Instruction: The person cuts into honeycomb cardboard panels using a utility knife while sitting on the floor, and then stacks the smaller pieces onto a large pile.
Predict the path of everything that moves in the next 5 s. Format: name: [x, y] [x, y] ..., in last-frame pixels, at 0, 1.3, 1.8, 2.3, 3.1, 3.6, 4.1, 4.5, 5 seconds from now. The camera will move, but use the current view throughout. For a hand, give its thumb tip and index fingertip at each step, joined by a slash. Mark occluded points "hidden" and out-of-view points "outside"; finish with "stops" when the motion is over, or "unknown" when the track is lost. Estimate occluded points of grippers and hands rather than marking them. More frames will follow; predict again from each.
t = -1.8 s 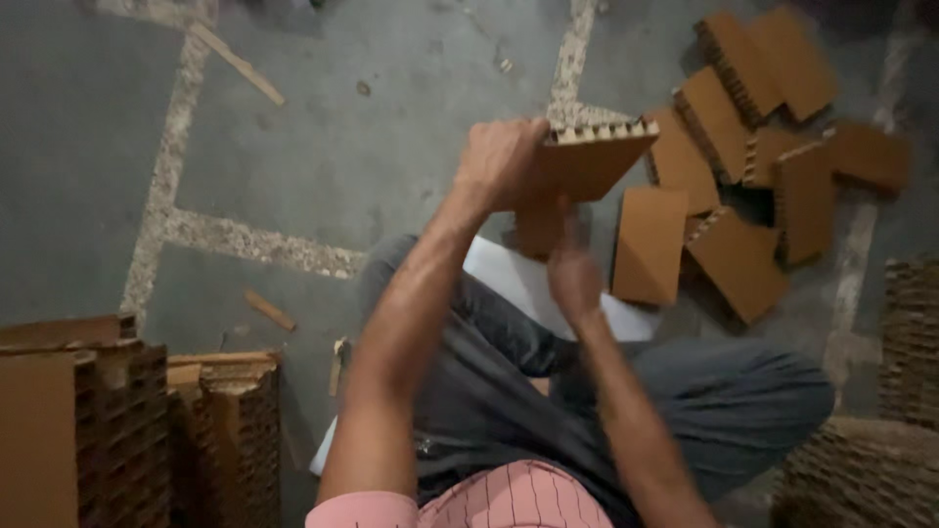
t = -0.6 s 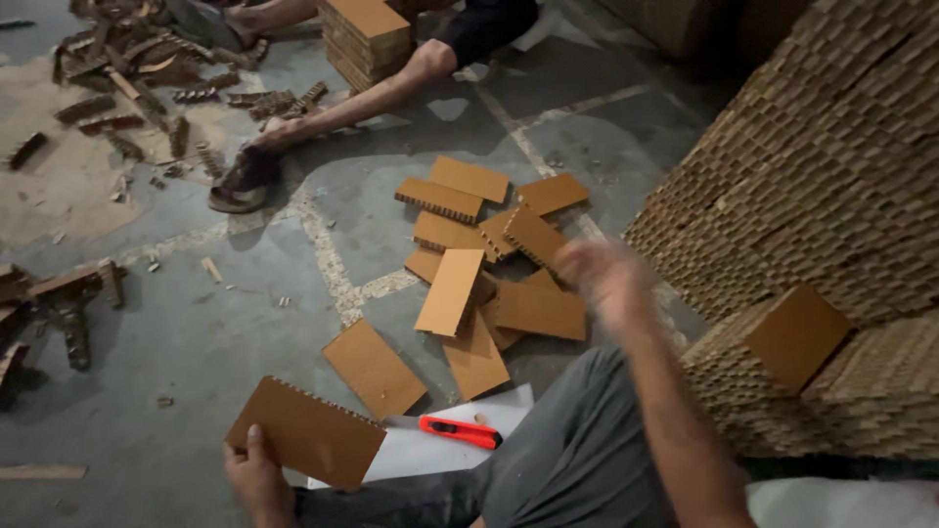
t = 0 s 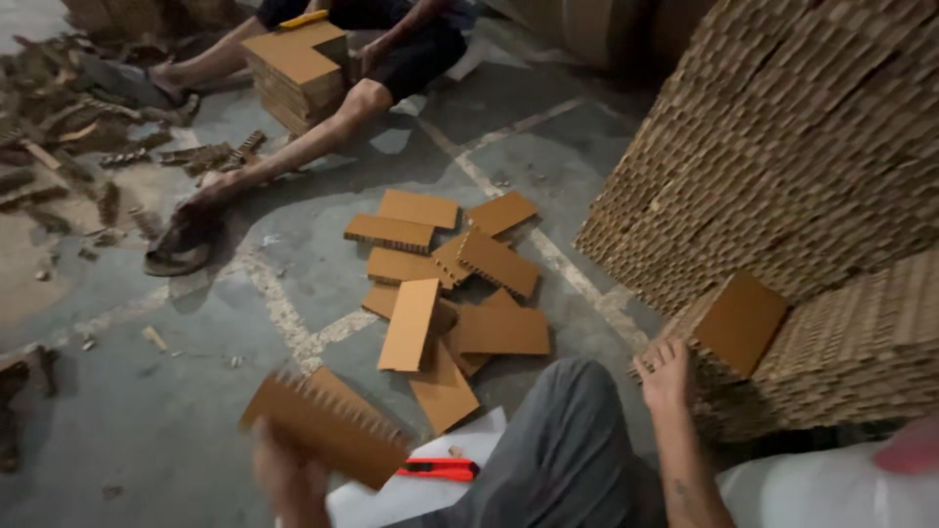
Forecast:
stack of small honeycomb cardboard pieces: [326, 430] [373, 474] [395, 496] [331, 481] [399, 397] [302, 459] [312, 449] [310, 391] [352, 379]
small honeycomb cardboard piece: [409, 324] [409, 324] [409, 324] [409, 324] [414, 315] [436, 381] [418, 385] [355, 363] hidden
small honeycomb cardboard piece: [503, 330] [503, 330] [503, 330] [493, 334] [484, 327] stops
left hand: [264, 427]/[282, 397] [345, 450]/[347, 439] [381, 458]/[390, 441] [292, 464]/[300, 452] [371, 373]/[363, 373] [265, 452]/[264, 441] [286, 437]/[267, 439] [317, 387]/[296, 380] [350, 379]/[314, 361]
right hand: [683, 336]/[665, 327] [436, 420]/[423, 426] [437, 417]/[430, 402] [507, 349]/[494, 304] [423, 309]/[439, 283] [439, 376]/[465, 335] [427, 386]/[428, 331] [362, 378]/[372, 315] [379, 381]/[383, 366]

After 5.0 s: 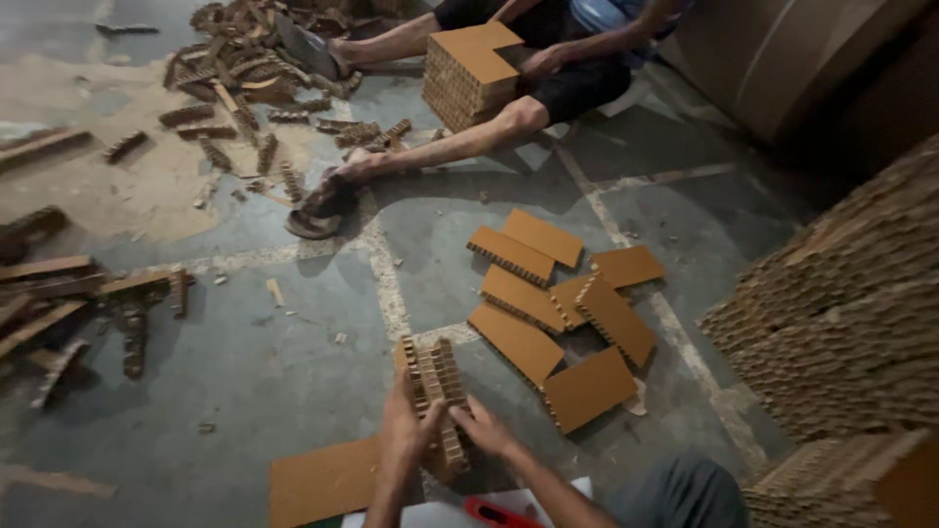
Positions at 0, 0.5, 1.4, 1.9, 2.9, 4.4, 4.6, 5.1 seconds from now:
stack of small honeycomb cardboard pieces: [433, 399] [422, 387] [427, 390] [417, 391] [415, 386] [423, 379] [426, 381] [432, 371]
small honeycomb cardboard piece: [590, 389] [590, 389] [590, 389] [590, 389] [591, 426] [597, 389] [596, 372] [492, 394]
left hand: [439, 402]/[408, 371] [419, 399]/[396, 379] [417, 402]/[399, 381] [430, 398]/[390, 368] [444, 418]/[403, 376] [450, 419]/[410, 376] [451, 419]/[410, 375] [460, 407]/[416, 368]
right hand: [455, 409]/[457, 393] [435, 417]/[441, 387] [458, 399]/[459, 374] [445, 420]/[449, 394] [596, 432]/[584, 395] [636, 413]/[603, 367] [621, 402]/[616, 351] [490, 384]/[508, 347]

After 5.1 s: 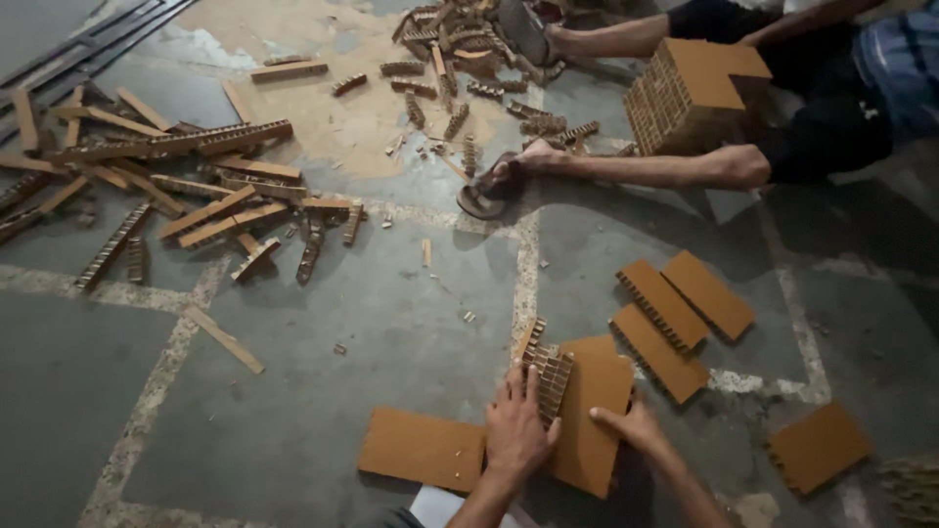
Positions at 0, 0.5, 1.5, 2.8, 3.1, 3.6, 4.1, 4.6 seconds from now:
stack of small honeycomb cardboard pieces: [543, 375] [554, 401] [530, 399] [544, 399] [546, 400] [546, 404] [549, 396] [571, 419]
small honeycomb cardboard piece: [819, 447] [819, 447] [819, 447] [666, 313] [725, 289] [725, 322] [644, 382] hidden
left hand: [559, 422]/[528, 365] [569, 412]/[528, 364] [562, 438]/[532, 370] [580, 438]/[543, 369] [581, 439]/[544, 366] [578, 438]/[543, 369] [581, 430]/[551, 363] [532, 388]/[490, 346]
right hand: [591, 408]/[621, 378] [577, 432]/[613, 394] [618, 436]/[618, 414] [660, 313]/[681, 280] [720, 293]/[736, 283] [718, 330]/[734, 316] [640, 407]/[690, 347] [627, 444]/[663, 417]

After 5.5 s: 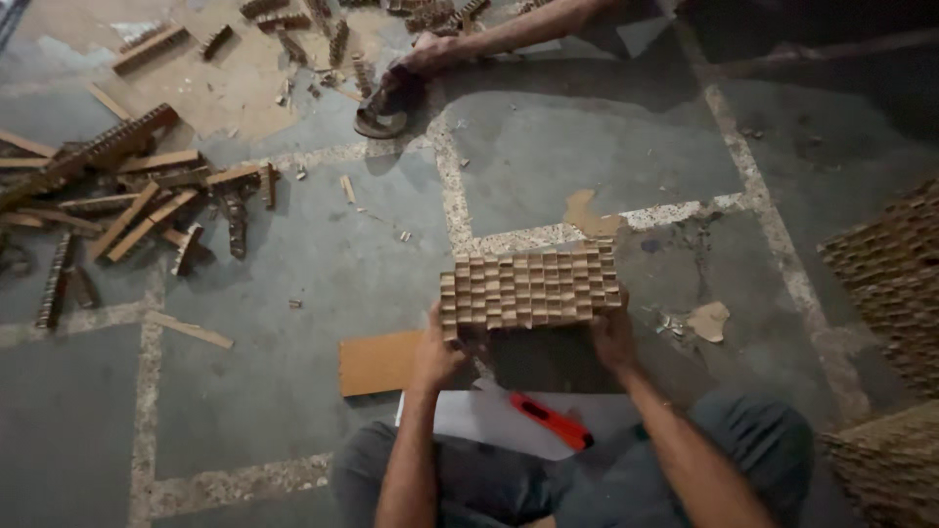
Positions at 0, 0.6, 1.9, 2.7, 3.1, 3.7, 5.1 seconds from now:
stack of small honeycomb cardboard pieces: [528, 289] [513, 304] [535, 273] [655, 224] outside outside outside
left hand: [479, 346]/[443, 299] [460, 314]/[442, 310] [480, 323]/[456, 294] [557, 278]/[557, 277] [907, 406]/[909, 383] outside [924, 490]/[935, 432]
right hand: [592, 315]/[598, 303] [568, 302]/[578, 295] [578, 313]/[595, 289] [714, 281]/[773, 243] outside outside outside

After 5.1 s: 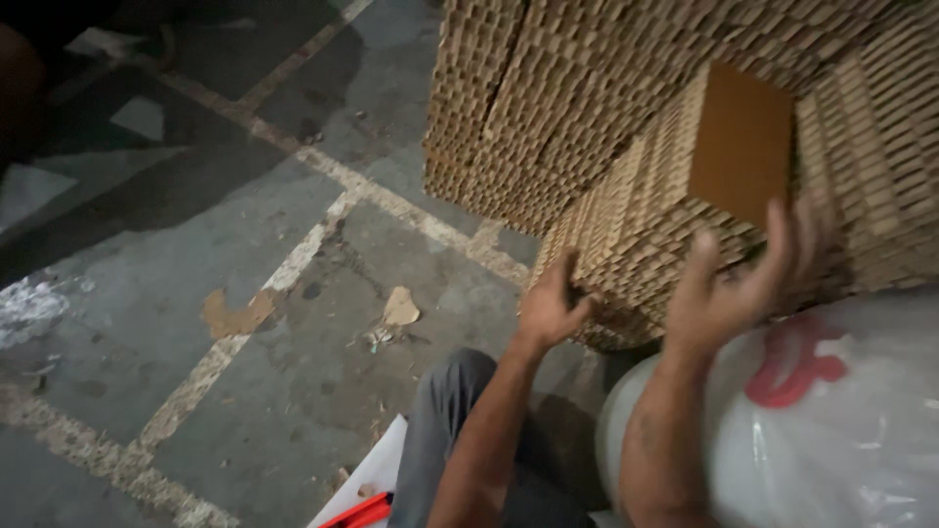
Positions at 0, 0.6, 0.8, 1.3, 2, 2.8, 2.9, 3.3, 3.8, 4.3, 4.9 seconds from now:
orange utility knife: [357, 515] [357, 515] [357, 515] [357, 515] [357, 515] [357, 515] [357, 515] [368, 474] outside outside [286, 448]
stack of small honeycomb cardboard pieces: [690, 198] [673, 182] [666, 184] [647, 176] [710, 178] hidden hidden hidden hidden hidden hidden
left hand: [591, 294]/[570, 248] [591, 283]/[557, 238] [588, 284]/[557, 239] [558, 273]/[525, 228] [676, 267]/[626, 171] [450, 417]/[374, 358] [397, 467]/[311, 427] outside outside unknown
right hand: [710, 236]/[762, 210] [547, 353]/[534, 352] [550, 347]/[544, 337] [716, 268]/[800, 284] [720, 260]/[800, 268] [492, 406]/[513, 334] [413, 431]/[411, 373] [393, 480]/[374, 453] outside outside/[197, 518] [311, 466]/[285, 437]

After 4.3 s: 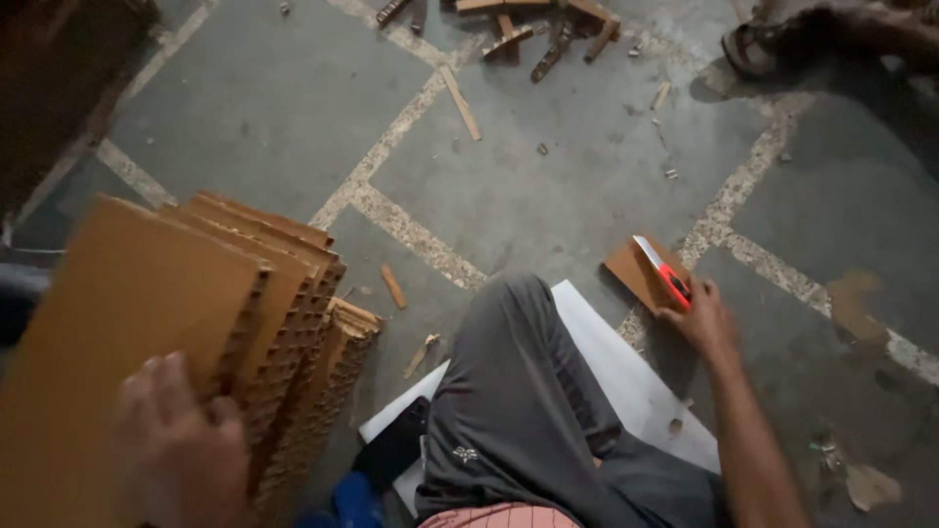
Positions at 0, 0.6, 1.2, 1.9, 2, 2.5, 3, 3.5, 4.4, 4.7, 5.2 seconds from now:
orange utility knife: [672, 283] [728, 341] [771, 377] [784, 396] [783, 392] [833, 404] [751, 379] [700, 376] [767, 393] [775, 378] [750, 343]
long honeycomb cardboard panel: [110, 359] [488, 508] [643, 300] [578, 225] [577, 216] [587, 255] [480, 239] [506, 234] [450, 216] [459, 206] [501, 223]
flat brown cardboard piece: [643, 273] [736, 365] [784, 419] stops
left hand: [218, 398]/[169, 369] [745, 164]/[674, 139] outside [694, 320]/[711, 315] [694, 325]/[710, 319] [737, 371]/[742, 348] [687, 327]/[700, 316] [689, 285]/[675, 261] [715, 284]/[714, 265] [724, 289]/[710, 272] [731, 284]/[718, 264]
right hand: [658, 314]/[691, 275] [713, 368]/[744, 346] [756, 381]/[771, 395] [768, 392]/[779, 404] [768, 386]/[777, 402] [823, 395]/[818, 395] [733, 376]/[745, 382] [688, 383]/[719, 389] [746, 397]/[774, 388] [754, 398]/[809, 378] [737, 378]/[777, 345]

